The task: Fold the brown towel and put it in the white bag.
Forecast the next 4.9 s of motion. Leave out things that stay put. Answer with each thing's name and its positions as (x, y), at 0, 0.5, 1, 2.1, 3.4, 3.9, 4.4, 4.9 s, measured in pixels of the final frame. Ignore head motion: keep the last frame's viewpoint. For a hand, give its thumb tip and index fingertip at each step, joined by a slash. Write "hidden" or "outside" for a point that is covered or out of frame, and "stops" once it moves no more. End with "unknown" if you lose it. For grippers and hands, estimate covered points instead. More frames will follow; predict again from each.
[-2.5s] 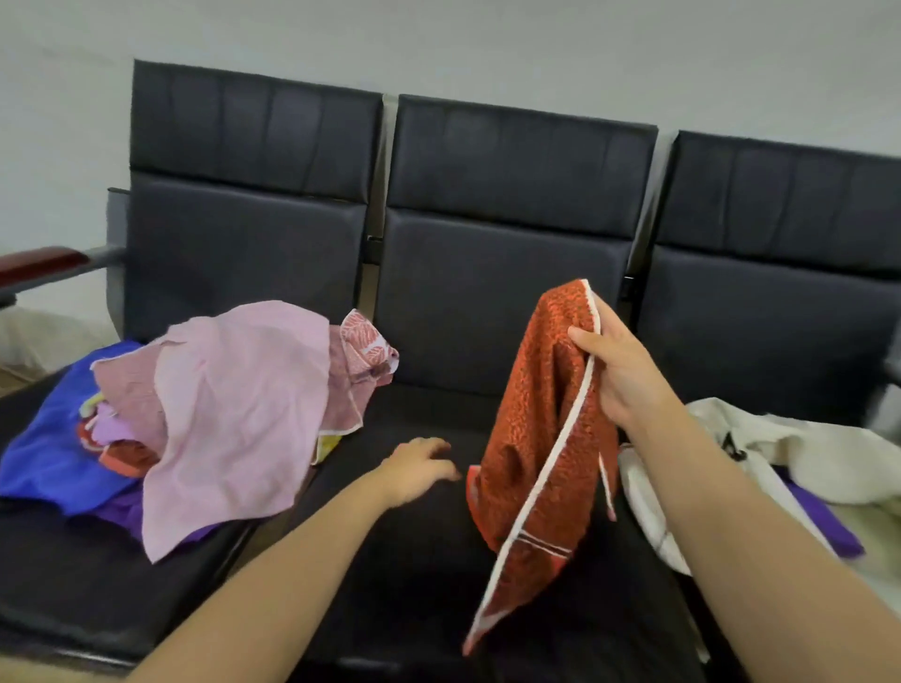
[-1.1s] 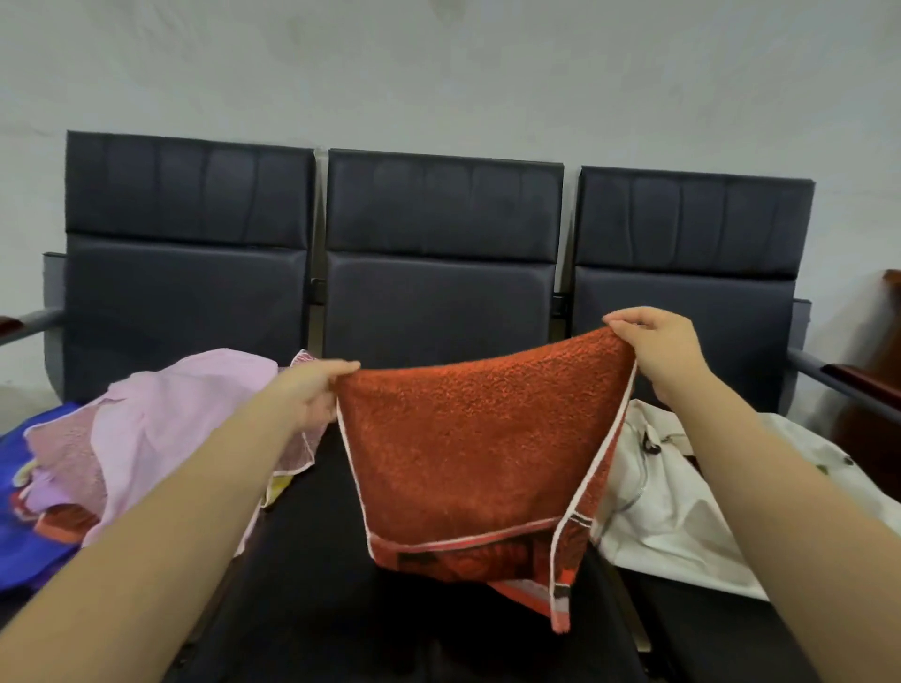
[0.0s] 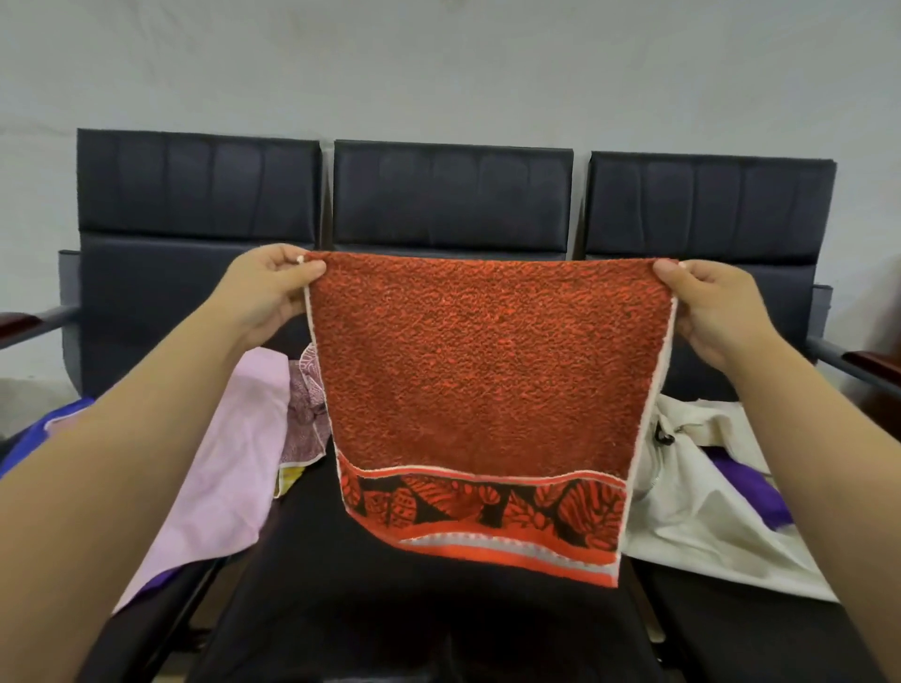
orange-brown towel with leaf border: (486, 401) (475, 363) (471, 449) (521, 446) (473, 345) (489, 460) (469, 352) (453, 542)
left hand: (319, 268)/(320, 264) (329, 269)/(336, 256) (339, 300)/(347, 296) (468, 308)/(458, 281) (431, 280)/(425, 267) (415, 287)/(423, 289) (412, 318)/(420, 307) (391, 624)/(399, 614)
right hand: (654, 264)/(646, 279) (638, 263)/(624, 268) (591, 299)/(594, 317) (553, 250)/(525, 237) (541, 266)/(534, 268) (553, 274)/(553, 281) (546, 322)/(544, 317) (531, 650)/(527, 637)

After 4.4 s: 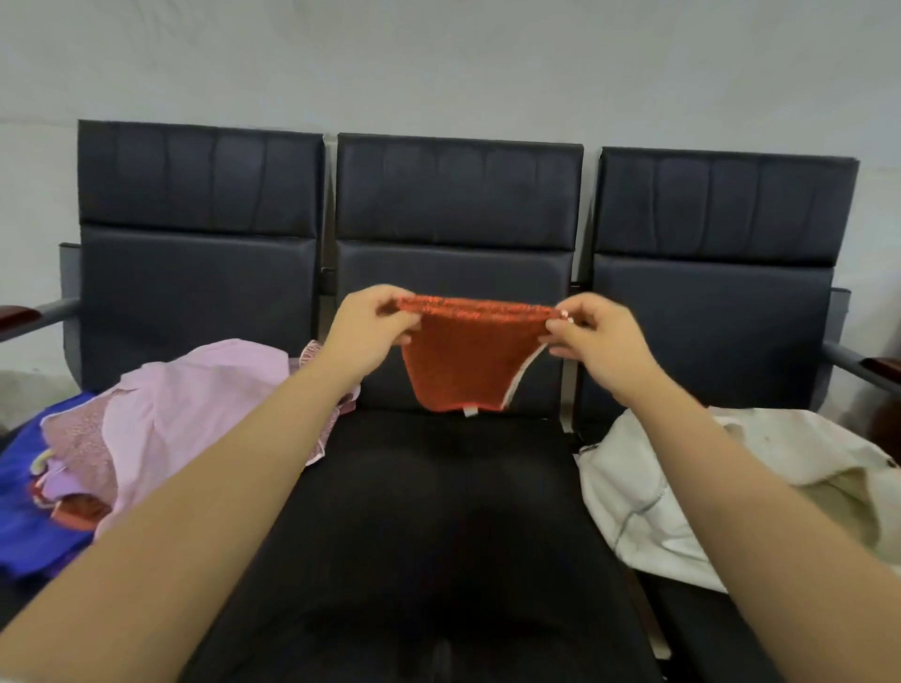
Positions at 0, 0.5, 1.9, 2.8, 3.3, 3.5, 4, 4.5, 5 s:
orange-brown towel with leaf border: (472, 355) (451, 552) (456, 615) (449, 568) (451, 555) (446, 539) (443, 550) stops
left hand: (413, 319)/(420, 307) (387, 634)/(395, 624) (442, 533)/(439, 533) (427, 452)/(419, 436) (448, 554)/(439, 506) (440, 674)/(436, 610) (384, 604)/(387, 617) (385, 592)/(375, 592) (396, 644)/(405, 587)
right hand: (552, 324)/(551, 319) (531, 668)/(527, 654) (484, 500)/(485, 494) (490, 462)/(500, 440) (450, 573)/(462, 529) (462, 664)/(471, 617) (506, 627)/(497, 636) (486, 591)/(495, 574) (494, 643)/(483, 598)

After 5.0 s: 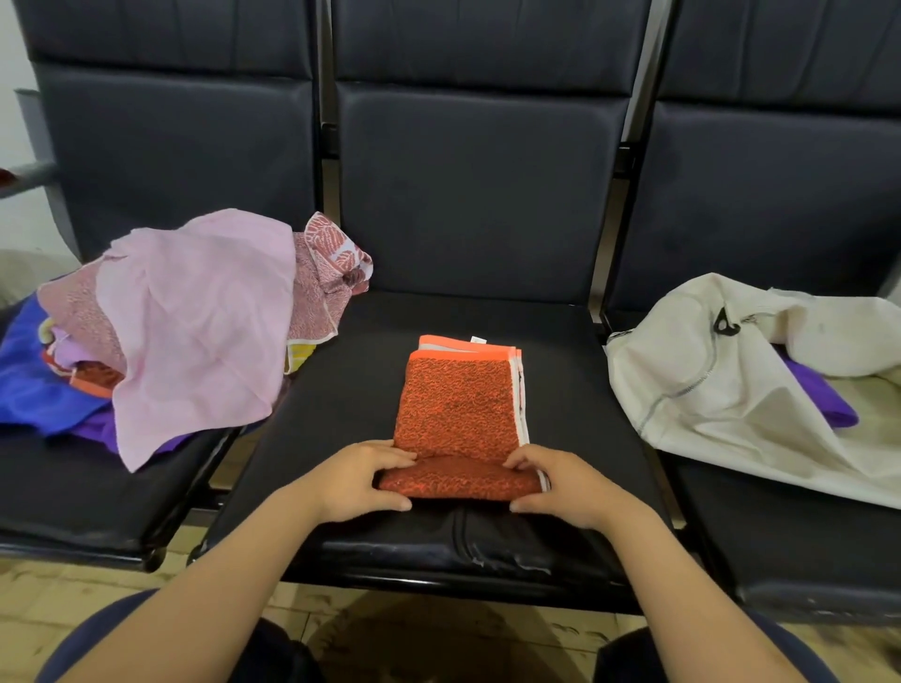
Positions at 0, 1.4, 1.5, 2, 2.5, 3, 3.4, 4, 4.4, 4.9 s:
orange-brown towel with leaf border: (459, 430) (462, 432) (461, 442) (462, 432) (467, 437) (464, 447) (472, 448) (482, 414) (546, 383) (787, 322)
left hand: (415, 506)/(423, 458) (399, 433)/(401, 419) (396, 425)/(401, 420) (414, 419)/(399, 383) (437, 461)/(432, 421) (428, 417)/(410, 420) (454, 445)/(439, 433) (437, 422)/(444, 408) (549, 346)/(540, 379) (782, 257)/(752, 299)
right hand: (511, 509)/(501, 471) (513, 455)/(525, 430) (513, 439)/(529, 424) (522, 434)/(534, 417) (494, 469)/(505, 440) (504, 435)/(522, 451) (503, 431)/(488, 419) (489, 429)/(500, 412) (540, 404)/(532, 384) (778, 299)/(754, 305)

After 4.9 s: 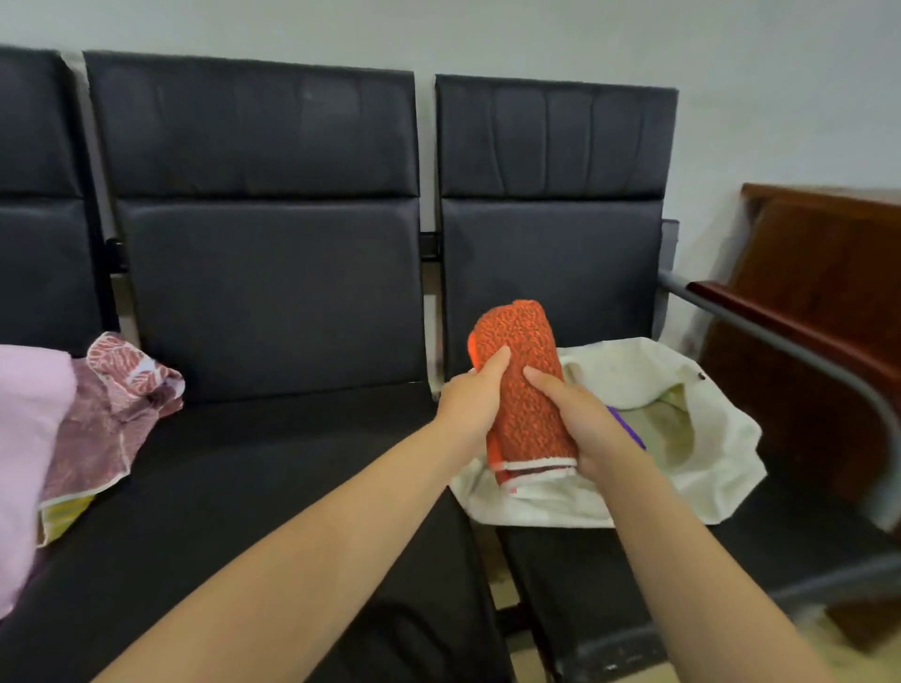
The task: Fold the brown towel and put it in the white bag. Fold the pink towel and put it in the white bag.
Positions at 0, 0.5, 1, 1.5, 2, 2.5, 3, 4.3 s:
orange-brown towel with leaf border: (524, 394) (683, 446) (660, 434) (623, 399) (633, 413) (602, 394) (633, 409) (633, 409)
plain light pink towel: (25, 437) hidden hidden hidden hidden hidden hidden outside
white zippered bag: (655, 437) (583, 457) (590, 443) (601, 432) (602, 424) (603, 430) (600, 436) (353, 494)
left hand: (512, 337)/(513, 370) (576, 390)/(574, 379) (565, 329)/(579, 300) (568, 312)/(580, 302) (575, 323)/(583, 317) (591, 321)/(582, 322) (560, 346)/(534, 338) outside
right hand: (521, 372)/(512, 377) (653, 419)/(661, 415) (643, 404)/(656, 393) (632, 384)/(638, 358) (651, 381)/(653, 379) (596, 398)/(613, 376) (572, 374)/(575, 379) outside

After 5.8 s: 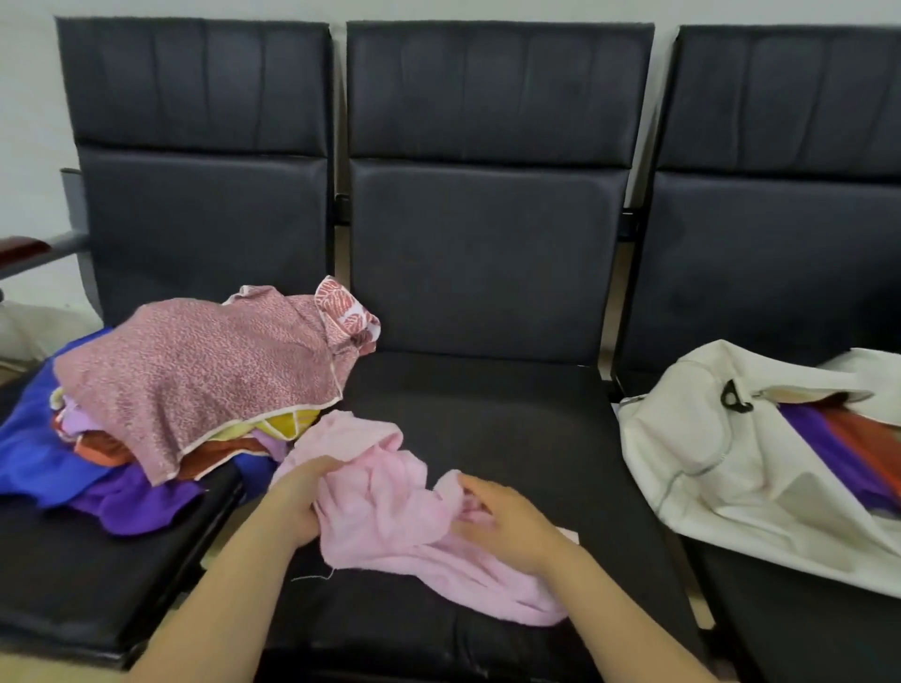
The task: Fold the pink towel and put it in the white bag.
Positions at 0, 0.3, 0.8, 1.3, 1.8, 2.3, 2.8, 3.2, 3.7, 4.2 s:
plain light pink towel: (408, 518) (430, 537) (439, 543) (449, 386) (483, 322) (492, 395) (498, 362) (466, 507) (480, 488) (497, 496)
left hand: (348, 465)/(345, 474) (341, 479)/(327, 493) (356, 495)/(364, 471) (305, 279)/(303, 282) (288, 183)/(301, 155) (329, 250)/(338, 245) (323, 345)/(329, 341) (302, 546)/(304, 546) (468, 393)/(471, 397) (505, 435)/(541, 411)
right hand: (452, 519)/(445, 497) (519, 482)/(527, 497) (490, 508)/(493, 482) (600, 263)/(612, 233) (707, 189)/(701, 175) (676, 203)/(673, 194) (680, 385)/(675, 376) (632, 594)/(636, 588) (521, 373)/(519, 381) (517, 402)/(522, 379)

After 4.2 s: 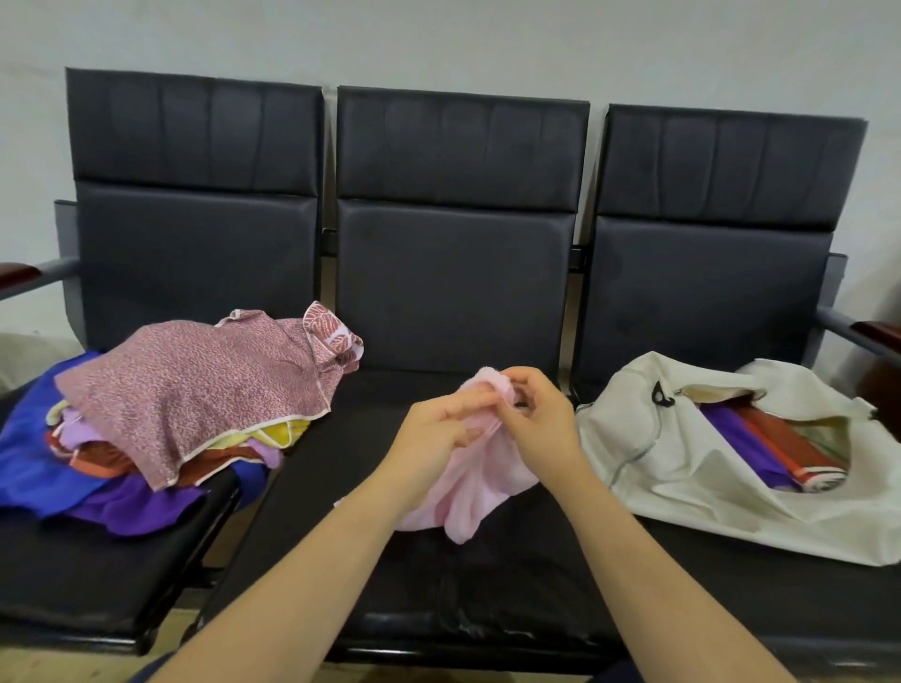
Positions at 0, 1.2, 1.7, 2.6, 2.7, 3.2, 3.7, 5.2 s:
plain light pink towel: (476, 468) (505, 332) (462, 327) (459, 505) (459, 502) (458, 500) (456, 496) (451, 527)
left hand: (481, 419)/(508, 396) (422, 180)/(427, 167) (412, 206)/(408, 198) (397, 575)/(402, 578) (397, 548)/(397, 550) (418, 537)/(409, 519) (396, 525)/(404, 523) (396, 509)/(382, 496)
right hand: (489, 395)/(493, 376) (601, 205)/(584, 206) (554, 234)/(549, 228) (531, 587)/(527, 587) (529, 552)/(528, 557) (500, 536)/(509, 525) (517, 530)/(513, 530) (510, 517)/(523, 506)

